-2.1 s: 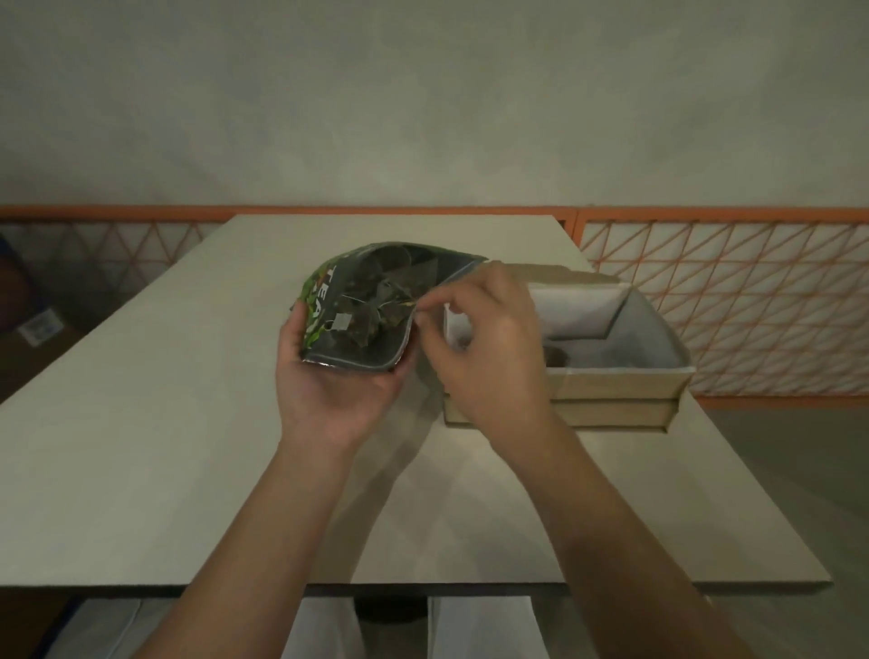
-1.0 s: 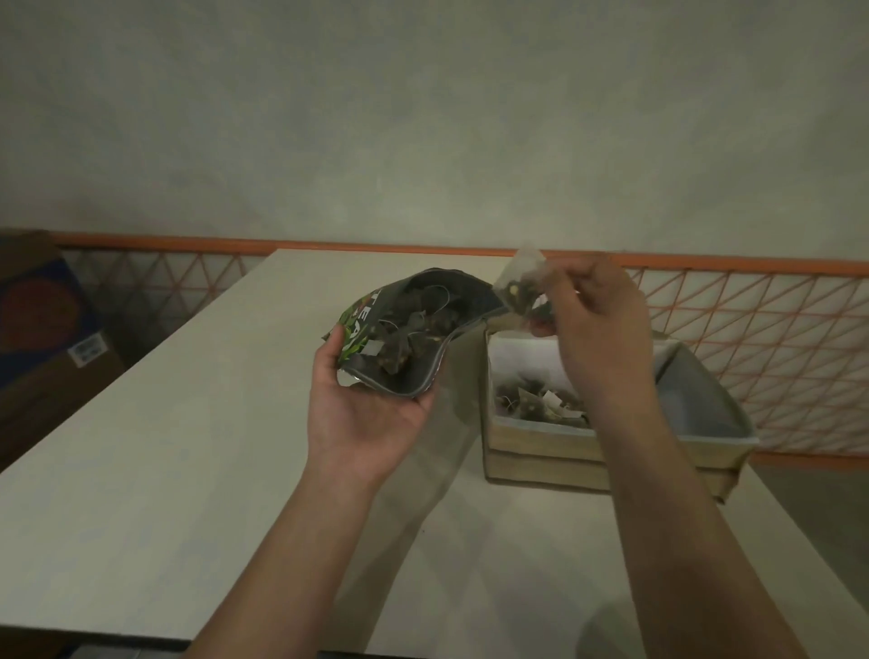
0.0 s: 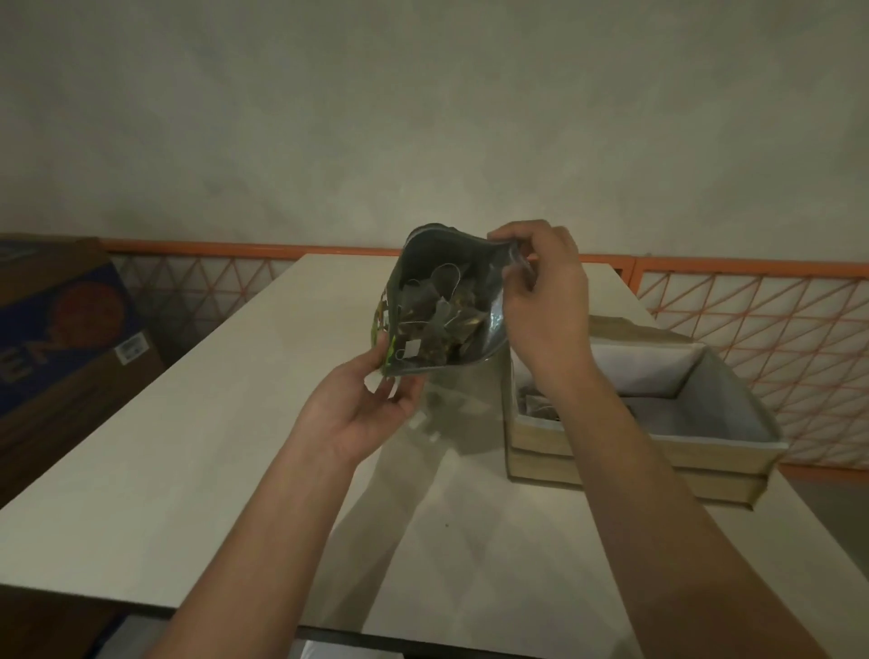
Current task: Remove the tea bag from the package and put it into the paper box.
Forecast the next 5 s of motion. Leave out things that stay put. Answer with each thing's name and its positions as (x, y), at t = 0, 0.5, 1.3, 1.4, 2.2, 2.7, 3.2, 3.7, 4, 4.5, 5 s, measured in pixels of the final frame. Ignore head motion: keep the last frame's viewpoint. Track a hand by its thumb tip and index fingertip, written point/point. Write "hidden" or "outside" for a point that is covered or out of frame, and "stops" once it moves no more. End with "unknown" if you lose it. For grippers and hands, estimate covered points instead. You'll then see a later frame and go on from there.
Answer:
green tea pouch: (441, 299) (424, 334) (428, 332) (434, 327) (467, 312) stops
pyramid tea bag: hidden hidden (463, 381) (461, 378) (634, 282) (581, 402) hidden hidden hidden hidden hidden
pyramid tea bag: hidden hidden hidden hidden hidden hidden (487, 333) (577, 372) (623, 369) (571, 406) hidden
left hand: (403, 340)/(409, 342) (388, 290)/(457, 317) (393, 319)/(446, 319) (390, 320)/(446, 326) (427, 303)/(476, 299) (438, 303)/(490, 302) (434, 303)/(486, 305) (433, 304)/(484, 303) (431, 306)/(484, 300) (431, 306)/(476, 301) (432, 306)/(486, 308)
right hand: (518, 278)/(495, 239) (455, 274)/(442, 243) (458, 357)/(480, 341) (445, 387)/(465, 362) (639, 280)/(660, 284) (559, 388)/(564, 384) (523, 329)/(533, 319) (624, 247)/(618, 255) (665, 238)/(652, 248) (562, 366)/(557, 375) (510, 358)/(522, 337)

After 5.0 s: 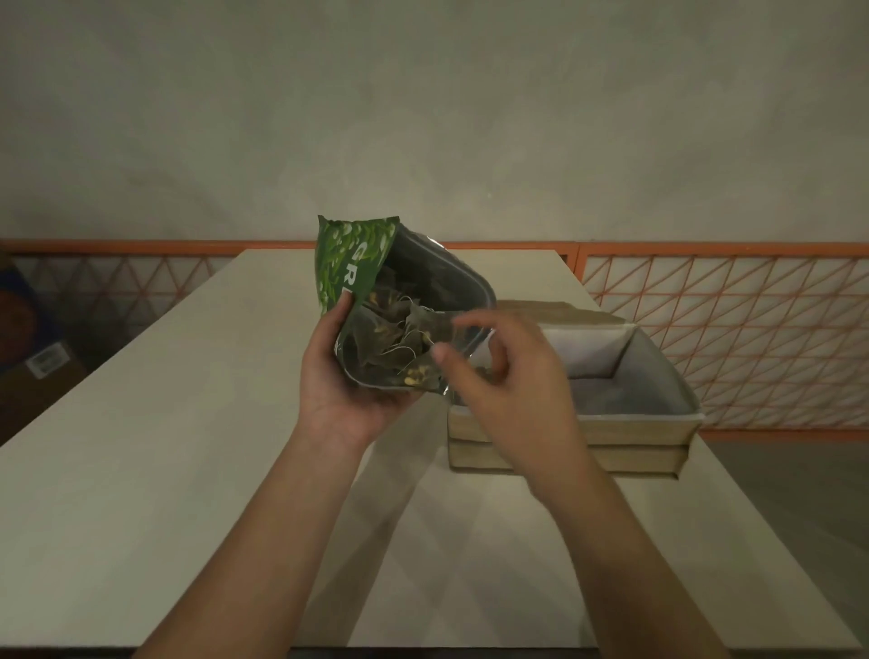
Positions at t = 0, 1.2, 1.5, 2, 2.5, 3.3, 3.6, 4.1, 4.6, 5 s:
green tea pouch: (401, 304) (412, 305) (410, 305) (413, 304) (416, 305) (417, 303) (417, 304) (421, 303) stops
pyramid tea bag: (424, 371) (526, 395) (514, 390) hidden hidden hidden hidden hidden hidden hidden
pyramid tea bag: hidden (408, 355) (405, 355) (407, 363) (578, 303) hidden hidden hidden hidden hidden
pyramid tea bag: hidden (449, 333) (446, 332) (450, 331) (453, 332) (457, 331) (468, 339) (528, 263) (572, 350) hidden
left hand: (359, 299)/(416, 298) (369, 297)/(419, 287) (369, 297)/(418, 289) (369, 303)/(422, 302) (373, 298)/(423, 288) (379, 294)/(425, 290) (380, 298)/(433, 298) (379, 295)/(428, 288) stops
right hand: (435, 349)/(448, 327) (512, 346)/(511, 368) (504, 359)/(515, 392) (411, 376)/(427, 360) (567, 299)/(597, 282) (506, 298)/(507, 294) (444, 338)/(459, 310) (531, 270)/(542, 273) (556, 332)/(564, 321) (551, 337)/(554, 331)

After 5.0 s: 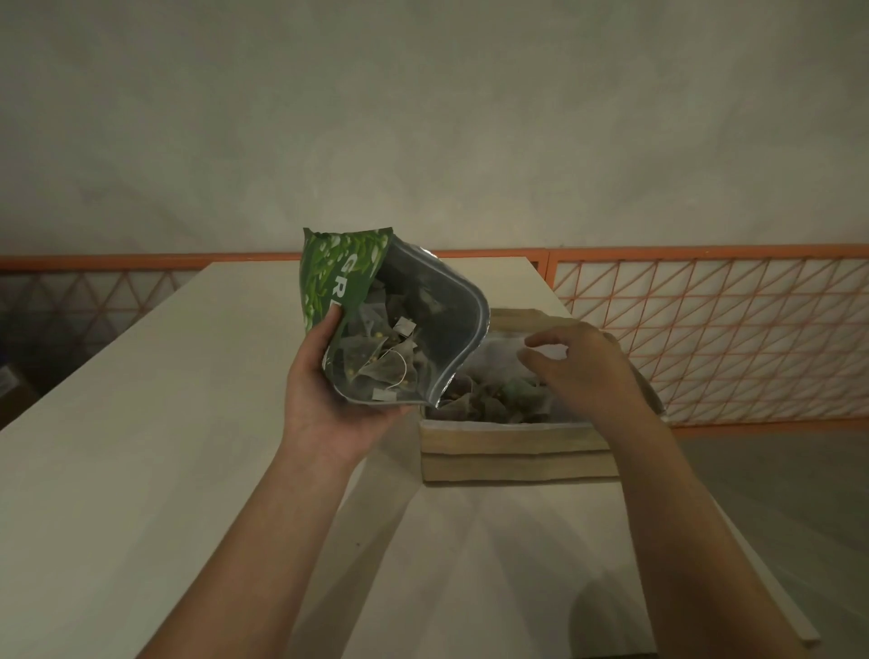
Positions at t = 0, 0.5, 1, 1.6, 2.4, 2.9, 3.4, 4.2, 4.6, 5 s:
pyramid tea bag: hidden hidden hidden (441, 348) (512, 326) hidden hidden hidden hidden hidden
pyramid tea bag: hidden hidden hidden hidden (404, 379) (405, 377) (402, 385) (561, 333) hidden hidden
right hand: (519, 346)/(522, 340) (493, 357)/(499, 369) (416, 359)/(393, 332) (438, 344)/(443, 331) (536, 311)/(516, 311) (505, 360)/(490, 340) (400, 382)/(402, 370) (578, 332)/(577, 329) (515, 323)/(513, 319) (360, 342)/(364, 326)

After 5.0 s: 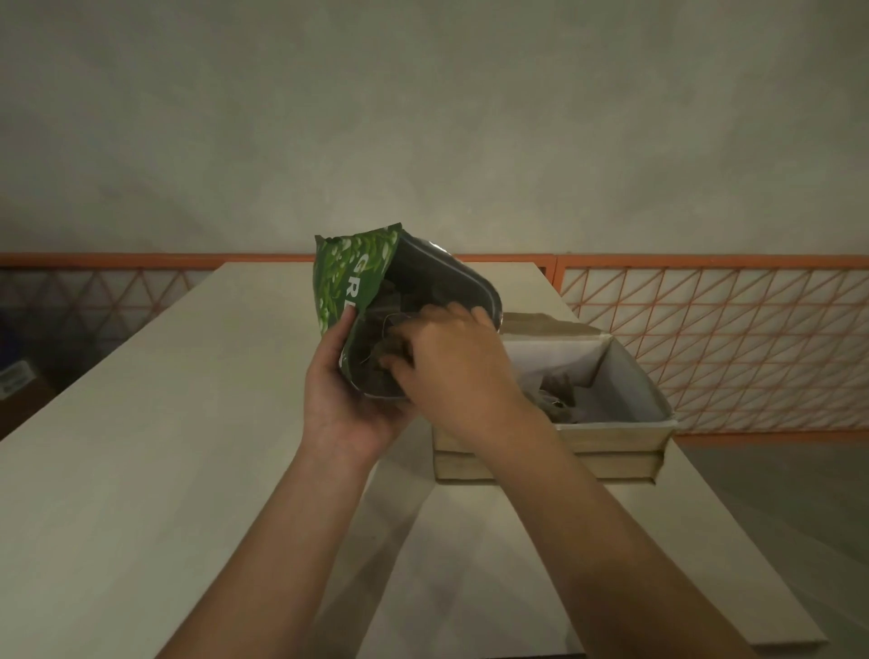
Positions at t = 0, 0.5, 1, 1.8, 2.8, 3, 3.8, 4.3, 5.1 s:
green tea pouch: (398, 306) (401, 313) (414, 314) (409, 309) (416, 311) stops
pyramid tea bag: hidden (446, 330) (573, 348) hidden hidden hidden hidden hidden hidden
pyramid tea bag: hidden hidden (428, 334) (424, 338) (545, 266) (555, 279) (561, 360) hidden hidden
pyramid tea bag: hidden hidden hidden hidden (422, 348) (423, 357) (428, 358) (440, 347) (556, 409)
left hand: (355, 316)/(405, 309) (365, 313)/(416, 306) (376, 313)/(420, 297) (372, 313)/(422, 307) (372, 310)/(420, 300) (373, 312)/(424, 302) (375, 313)/(426, 299) (375, 313)/(424, 300) (377, 310)/(420, 295)
right hand: (380, 341)/(383, 326) (447, 326)/(458, 322) (566, 334)/(563, 317) (425, 328)/(411, 317) (539, 249)/(549, 237) (555, 262)/(561, 252) (551, 305)/(530, 321) (551, 285)/(546, 314) (580, 338)/(576, 353)

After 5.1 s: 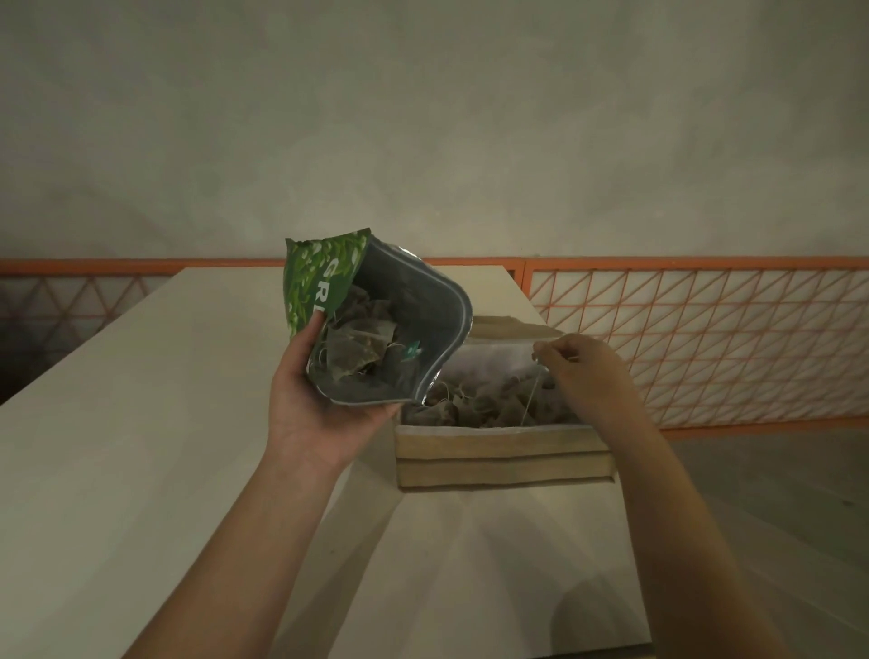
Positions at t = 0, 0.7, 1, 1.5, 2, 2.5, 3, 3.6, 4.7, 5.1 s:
green tea pouch: (376, 318) (367, 327) (353, 332) (331, 307) (351, 316) (355, 322) (356, 315) (373, 309) stops
pyramid tea bag: hidden hidden hidden hidden hidden (389, 357) (415, 312) (507, 322) hidden hidden
pyramid tea bag: hidden hidden hidden hidden hidden hidden hidden hidden (408, 379) (428, 364)
left hand: (332, 317)/(377, 300) (319, 320)/(372, 306) (312, 317)/(371, 308) (297, 290)/(355, 283) (329, 298)/(379, 296) (308, 315)/(367, 313) (306, 309)/(360, 303) (325, 306)/(378, 298) (330, 316)/(382, 309) (327, 311)/(383, 304)
right hand: (539, 341)/(537, 356) (464, 289)/(455, 303) (379, 271)/(369, 269) (369, 254)/(356, 221) (397, 271)/(385, 256) (376, 368)/(388, 340) (434, 307)/(438, 305) (524, 302)/(532, 293) (377, 388)/(428, 343) (428, 367)/(434, 341)

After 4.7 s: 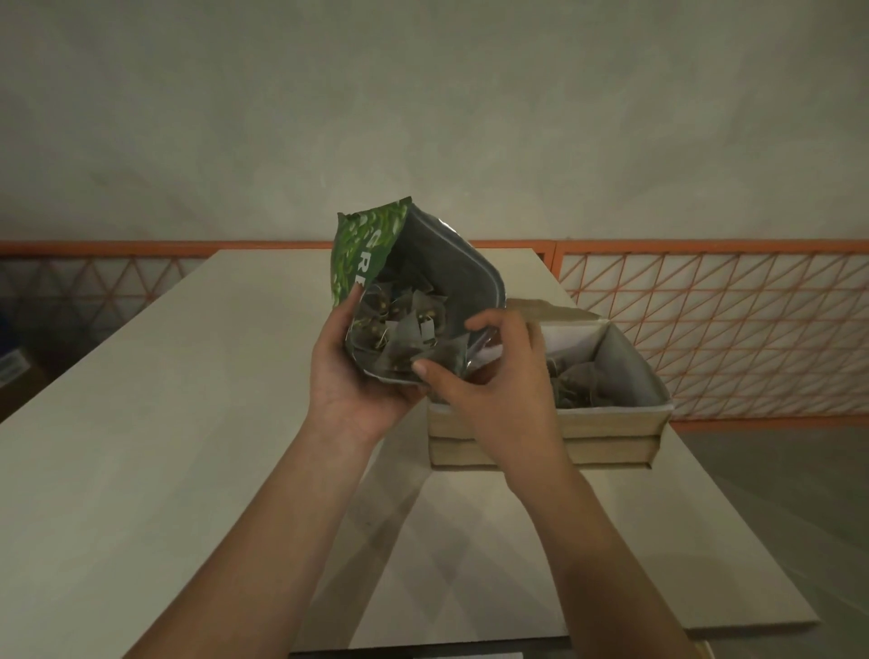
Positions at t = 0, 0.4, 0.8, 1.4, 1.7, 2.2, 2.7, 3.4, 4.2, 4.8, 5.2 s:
green tea pouch: (413, 292) (411, 289) (413, 287) (415, 288) (412, 291) (407, 288) (407, 294) (413, 295) (383, 267) (386, 300) (392, 300)
pyramid tea bag: (445, 357) (466, 342) (537, 324) (517, 339) hidden hidden hidden hidden hidden hidden hidden
pyramid tea bag: hidden (405, 345) (402, 343) (403, 344) (401, 344) (407, 342) (510, 279) (552, 333) hidden hidden hidden
left hand: (367, 294)/(418, 288) (365, 288)/(419, 282) (365, 287)/(415, 276) (370, 285)/(417, 274) (366, 287)/(413, 276) (363, 292)/(414, 289) (360, 290)/(412, 283) (367, 293)/(414, 281) (356, 271)/(399, 256) (358, 275)/(409, 264) (351, 300)/(407, 294)
right hand: (415, 366)/(465, 322) (466, 346)/(473, 320) (534, 328)/(518, 297) (532, 338)/(524, 309) (522, 316)/(512, 297) (391, 344)/(437, 335) (511, 279)/(519, 281) (547, 308)/(556, 306) (463, 260)/(449, 221) (452, 268)/(444, 236) (408, 329)/(427, 301)

